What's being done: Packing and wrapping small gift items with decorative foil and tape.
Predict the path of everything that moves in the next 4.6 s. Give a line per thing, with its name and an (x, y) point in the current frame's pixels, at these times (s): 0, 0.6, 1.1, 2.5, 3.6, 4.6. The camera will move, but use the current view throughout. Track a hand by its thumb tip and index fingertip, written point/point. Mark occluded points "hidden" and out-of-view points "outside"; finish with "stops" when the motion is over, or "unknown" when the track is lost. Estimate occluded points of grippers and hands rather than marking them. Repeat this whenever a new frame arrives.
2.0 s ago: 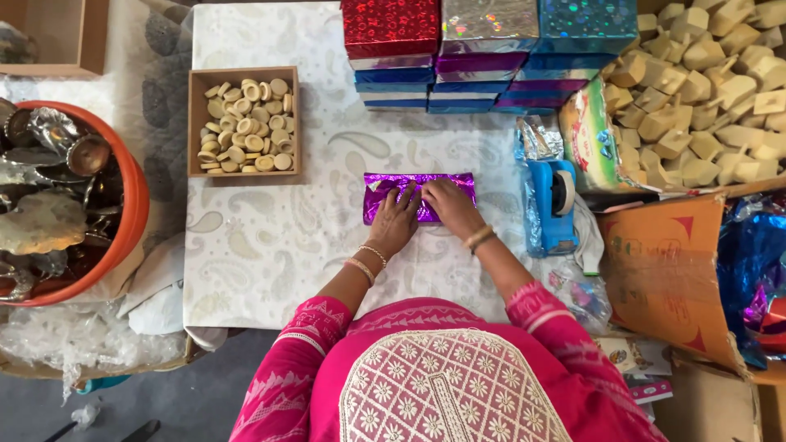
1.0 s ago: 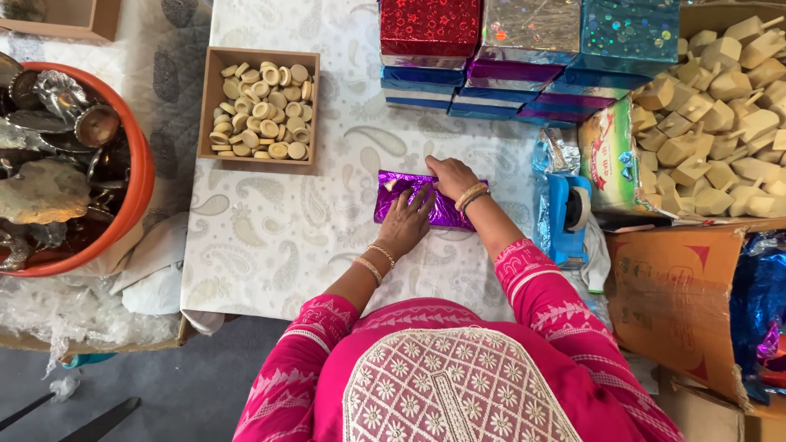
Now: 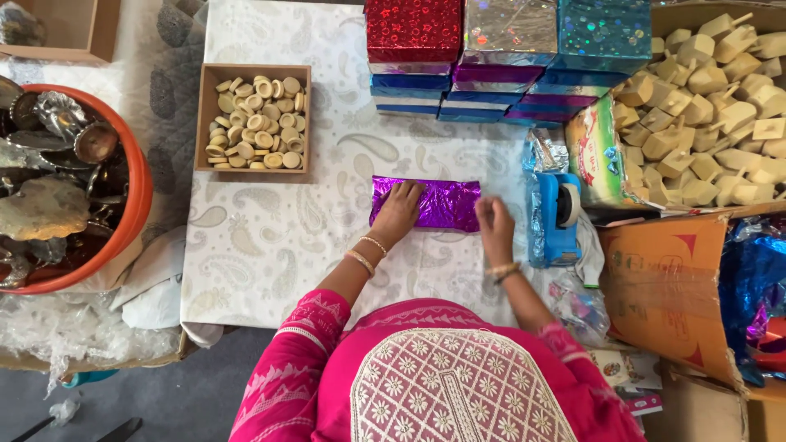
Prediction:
purple foil-wrapped gift box: (426, 204) (430, 207) (446, 192) (446, 204) stops
left hand: (415, 206)/(423, 184) (418, 207)/(411, 189) (434, 207)/(425, 176) (442, 188)/(438, 176) (442, 185)/(435, 170) (431, 169)/(429, 158)
right hand: (477, 202)/(478, 206) (460, 220)/(456, 222) (469, 190)/(480, 170) (466, 197)/(469, 182) (463, 179)/(479, 169) (443, 200)/(437, 184)

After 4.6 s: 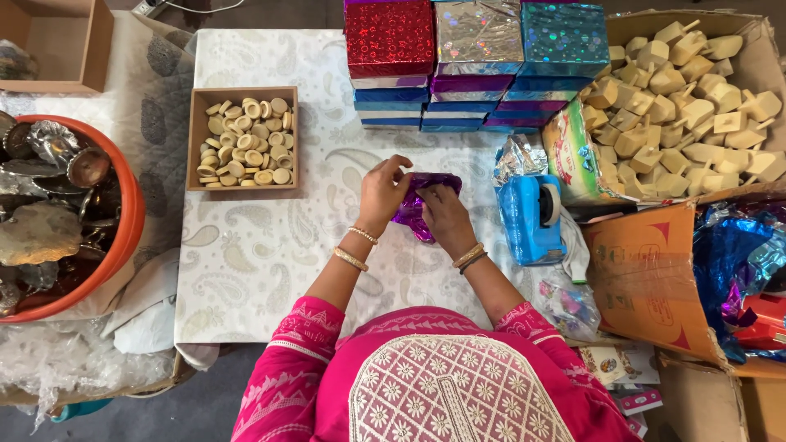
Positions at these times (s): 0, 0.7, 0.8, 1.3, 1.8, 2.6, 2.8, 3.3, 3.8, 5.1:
left hand: (411, 176)/(408, 166) (418, 214)/(417, 208) (420, 226)/(423, 217) (419, 220)/(426, 199) (423, 220)/(427, 200) (420, 220)/(429, 199) (419, 220)/(427, 195) (417, 221)/(427, 203) stops
right hand: (424, 206)/(418, 191) (424, 205)/(419, 184) (426, 206)/(419, 186) (438, 199)/(427, 186) (444, 195)/(457, 179) (439, 198)/(442, 182) (443, 201)/(443, 180) (458, 186)/(464, 181) (433, 189)/(442, 175) (431, 196)/(429, 188)

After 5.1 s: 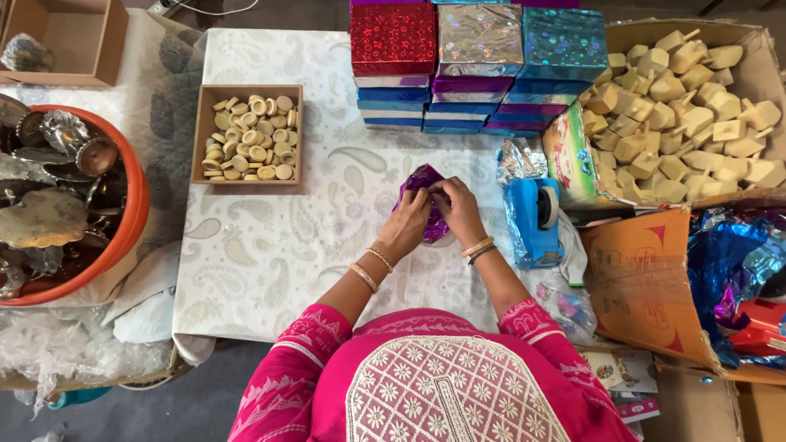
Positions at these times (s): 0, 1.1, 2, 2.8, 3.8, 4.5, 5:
left hand: (420, 219)/(428, 202) (415, 192)/(400, 182) (412, 199)/(414, 192) (420, 206)/(424, 198) (423, 224)/(424, 195) stops
right hand: (435, 195)/(433, 186) (431, 196)/(426, 181) (432, 197)/(429, 180) (433, 197)/(435, 179) (437, 191)/(437, 181) (415, 185)/(428, 169) (457, 160)/(459, 161)

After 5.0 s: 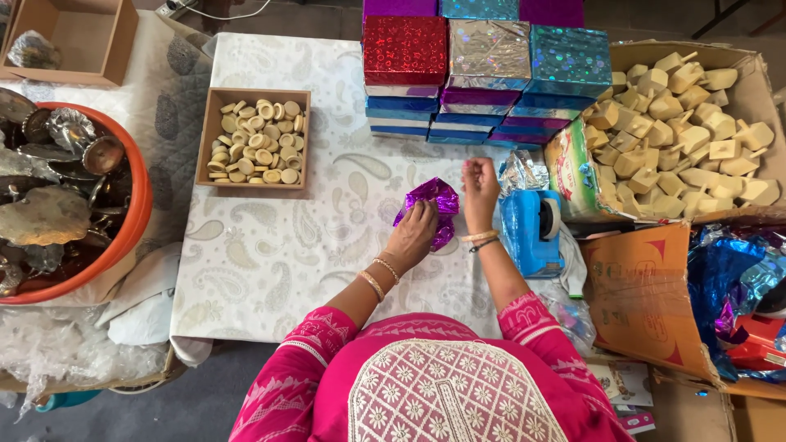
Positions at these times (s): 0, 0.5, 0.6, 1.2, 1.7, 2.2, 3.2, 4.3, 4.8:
left hand: (426, 229)/(433, 203) (426, 230)/(432, 205) (428, 229)/(432, 206) (417, 190)/(418, 174) (418, 188)/(421, 185) (420, 195)/(420, 189) (418, 199)/(423, 196) (416, 223)/(427, 207) (412, 219)/(423, 203)
right hand: (462, 165)/(464, 167) (446, 189)/(452, 183) (446, 188)/(451, 180) (445, 188)/(443, 176) (442, 189)/(439, 182) (436, 192)/(442, 186) (439, 203)/(440, 193) (440, 214)/(438, 202) (447, 219)/(435, 201)

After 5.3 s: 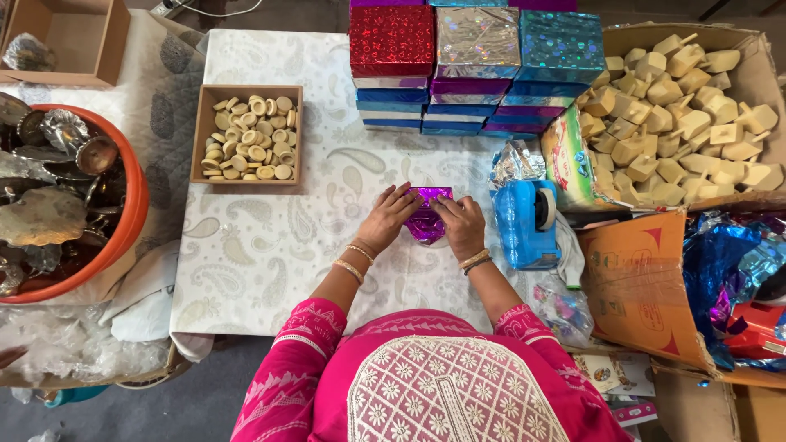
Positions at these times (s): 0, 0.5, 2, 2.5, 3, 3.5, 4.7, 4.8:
right hand: (441, 210)/(432, 199) (454, 218)/(455, 206) (545, 250)/(559, 245) (541, 261)/(547, 260) (535, 265)/(535, 268) (462, 233)/(465, 232) (425, 202)/(433, 194) (424, 203)/(432, 195)

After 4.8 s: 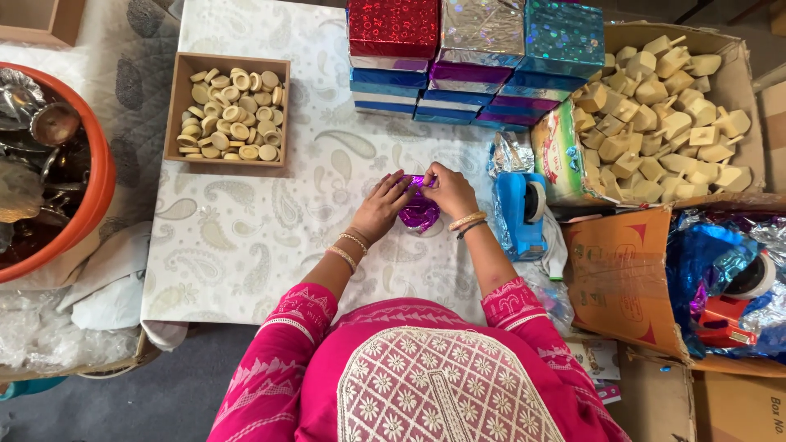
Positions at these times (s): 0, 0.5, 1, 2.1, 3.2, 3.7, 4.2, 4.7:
purple foil-wrapped gift box: (419, 200) (419, 200) (419, 200) (424, 202) (430, 184) (428, 184) (429, 180) (434, 175)
left hand: (397, 206)/(415, 186) (397, 205)/(414, 186) (395, 203)/(411, 186) (424, 200)/(426, 166) (402, 206)/(396, 186) (412, 199)/(408, 159) (420, 191)/(417, 161) (421, 178)/(419, 159)
right hand: (422, 190)/(430, 182) (430, 199)/(436, 186) (422, 195)/(423, 180) (433, 204)/(429, 184) (439, 209)/(451, 181) (436, 199)/(448, 167) (442, 180)/(446, 173) (440, 186)/(457, 160)

